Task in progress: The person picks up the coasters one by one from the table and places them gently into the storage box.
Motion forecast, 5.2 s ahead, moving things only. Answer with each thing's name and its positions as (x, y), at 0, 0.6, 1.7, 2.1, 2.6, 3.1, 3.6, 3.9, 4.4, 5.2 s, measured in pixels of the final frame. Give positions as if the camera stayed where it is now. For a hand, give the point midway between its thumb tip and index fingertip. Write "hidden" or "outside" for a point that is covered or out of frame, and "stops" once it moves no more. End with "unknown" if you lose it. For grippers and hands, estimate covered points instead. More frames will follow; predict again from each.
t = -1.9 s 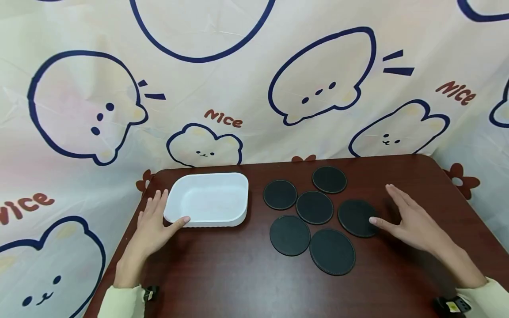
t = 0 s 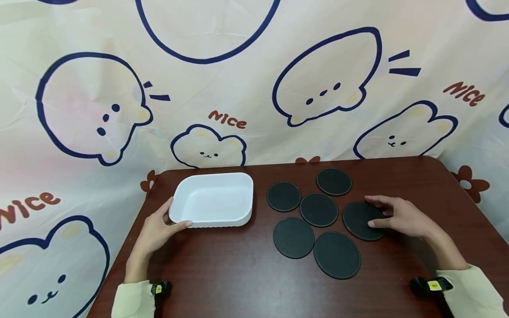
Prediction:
white plastic storage box: (212, 200) (220, 198) (220, 198) (220, 198) (220, 198) (220, 198) (222, 197) stops
round black coaster: (364, 221) (365, 221) (369, 222) (368, 217) (365, 213) (362, 205) (355, 200) (346, 196) (327, 192) (301, 190)
left hand: (177, 208) (186, 206) stops
right hand: (360, 209) (360, 212) (365, 212) (365, 207) (367, 200) (367, 196) (362, 190) (352, 185) (336, 182) (310, 179)

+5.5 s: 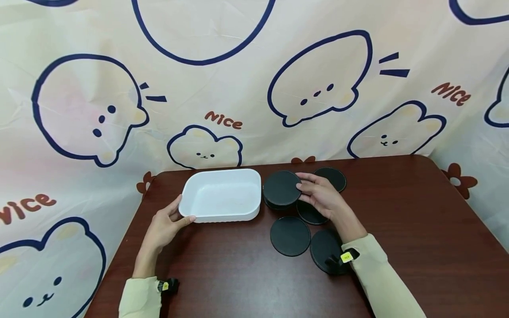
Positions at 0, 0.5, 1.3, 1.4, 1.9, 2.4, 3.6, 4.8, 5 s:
round black coaster: (283, 188) (262, 186) (235, 192) (235, 191) (233, 192) (235, 193) (236, 198) stops
right hand: (292, 178) (272, 178) (244, 182) (243, 182) (241, 182) (241, 182) (243, 179) (294, 189) (305, 192)

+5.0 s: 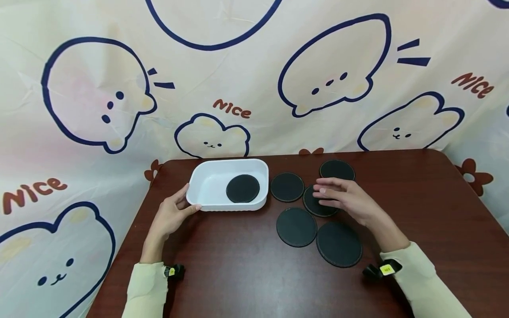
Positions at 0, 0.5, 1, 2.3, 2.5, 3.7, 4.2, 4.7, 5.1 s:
round black coaster: (340, 244) (340, 244) (340, 244) (340, 244) (340, 244) (342, 248) (345, 244) (351, 236) (352, 223)
right hand: (313, 185) (331, 193) (344, 200) (335, 228) (334, 233) (332, 238) (335, 234) (343, 224) (349, 208)

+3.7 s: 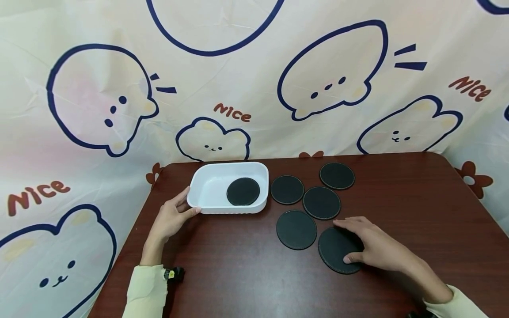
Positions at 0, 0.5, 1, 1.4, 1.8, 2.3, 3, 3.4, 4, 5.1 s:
round black coaster: (341, 250) (344, 246) (350, 238) (351, 226) (344, 207) (335, 193) (325, 182) (321, 181) (298, 177) (255, 180)
right hand: (332, 240) (334, 236) (343, 227) (349, 211) (349, 195) (344, 182) (335, 173) (331, 172) (310, 169) (266, 173)

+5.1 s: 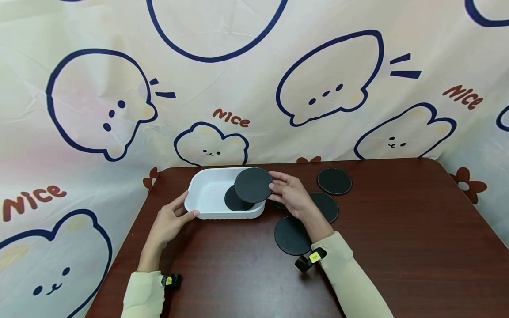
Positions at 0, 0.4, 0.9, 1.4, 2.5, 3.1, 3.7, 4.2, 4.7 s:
round black coaster: (254, 185) (246, 185) (243, 186) (244, 188) (247, 193) stops
right hand: (264, 178) (256, 177) (252, 178) (250, 178) (247, 177) (261, 177) (292, 175) (315, 178) (337, 184)

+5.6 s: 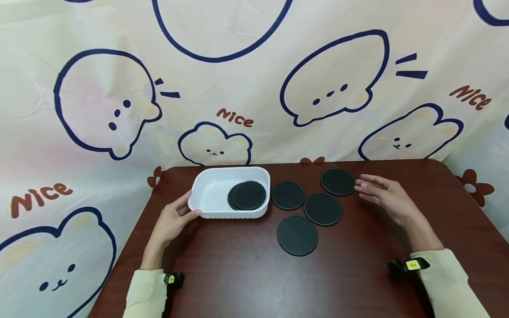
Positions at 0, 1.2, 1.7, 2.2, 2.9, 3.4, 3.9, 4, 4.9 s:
round black coaster: (338, 182) (338, 182) (338, 182) (339, 181) (352, 183) (353, 187) (354, 185) (353, 184) (341, 182)
right hand: (356, 179) (342, 165) (334, 173) (336, 173) (355, 175) (357, 179) (358, 177) (359, 176) (347, 176)

